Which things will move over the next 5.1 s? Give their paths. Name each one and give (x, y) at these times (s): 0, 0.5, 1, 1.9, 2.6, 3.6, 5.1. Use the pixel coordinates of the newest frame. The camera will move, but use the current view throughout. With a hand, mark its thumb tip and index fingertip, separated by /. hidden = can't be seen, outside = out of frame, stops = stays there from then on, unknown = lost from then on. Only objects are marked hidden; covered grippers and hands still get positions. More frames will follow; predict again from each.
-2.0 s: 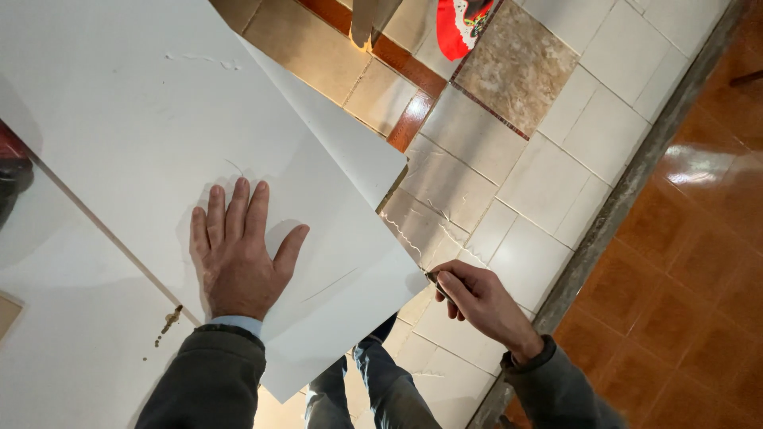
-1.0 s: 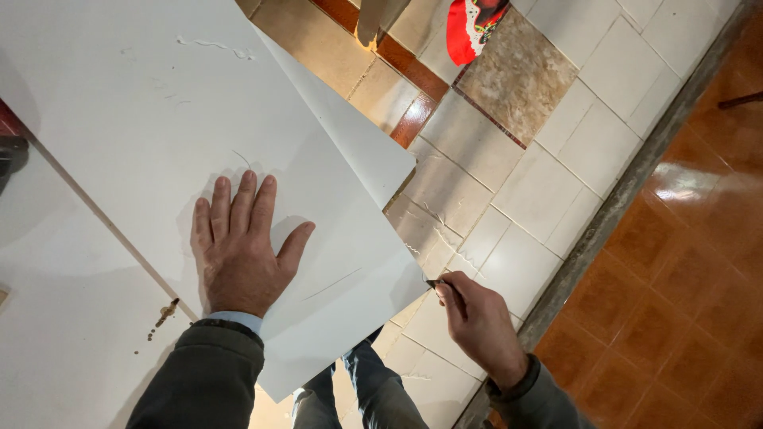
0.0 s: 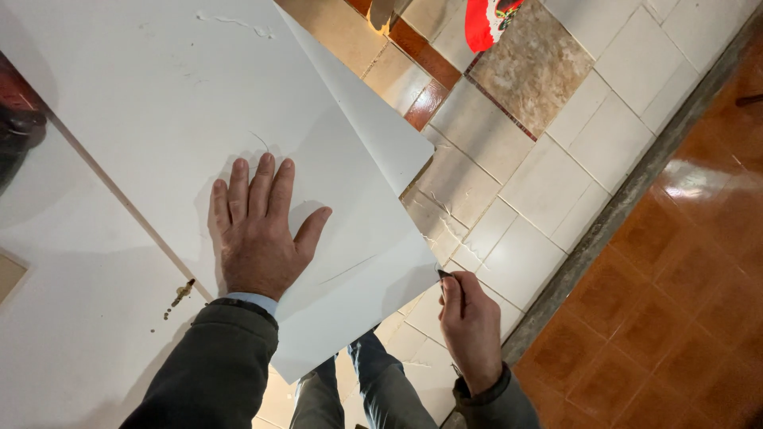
small dark trimming blade: (445, 275) (438, 280) (431, 285) (415, 296) (402, 301) (381, 314) (352, 335)
right hand: (447, 281)/(442, 288) (441, 286)/(433, 292) (432, 291)/(426, 297) (416, 300)/(411, 303) (400, 310)/(397, 313) (380, 322)/(381, 321) (350, 341)/(352, 339)

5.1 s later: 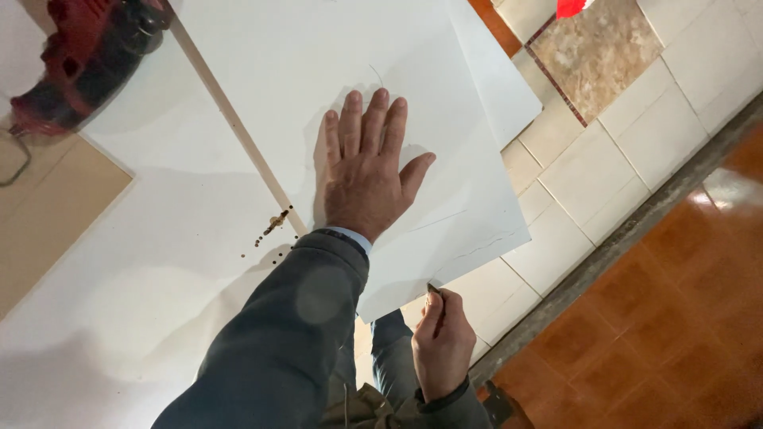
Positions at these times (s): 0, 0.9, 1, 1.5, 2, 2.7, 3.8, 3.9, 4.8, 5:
small dark trimming blade: (433, 290) (408, 306) (402, 303) (394, 312) (382, 320) (373, 319) (546, 256) (546, 248) stops
left hand: (431, 156)/(402, 101) (432, 157)/(402, 102) (432, 156)/(402, 101) (432, 157)/(402, 102) (435, 160)/(404, 104) (436, 154)/(405, 98) (430, 165)/(406, 114) stops
right hand: (431, 295)/(431, 294) (403, 312)/(402, 312) (399, 310)/(398, 312) (389, 318)/(388, 319) (378, 325)/(379, 324) (369, 329)/(370, 328) (549, 262)/(546, 253) (550, 253)/(549, 244) (543, 248)/(541, 245) (543, 247)/(542, 245)

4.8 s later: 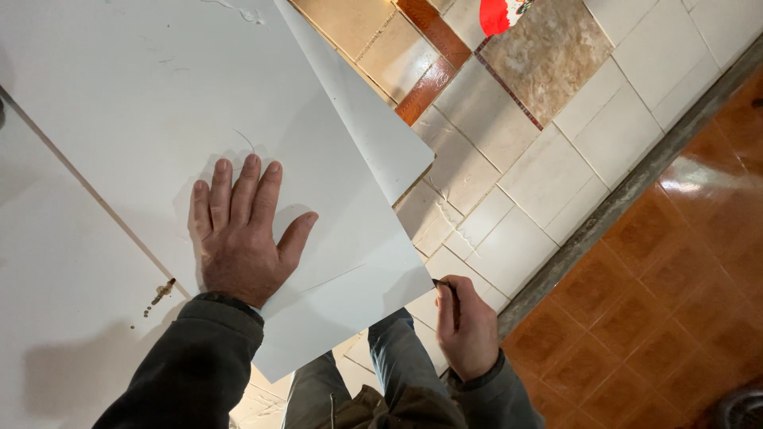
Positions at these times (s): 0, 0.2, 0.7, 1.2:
small dark trimming blade: (441, 284) (441, 283) (436, 288) (408, 304)
right hand: (440, 288)/(441, 284) (439, 288)/(440, 284) (435, 295)/(434, 292) (409, 310)/(410, 308)

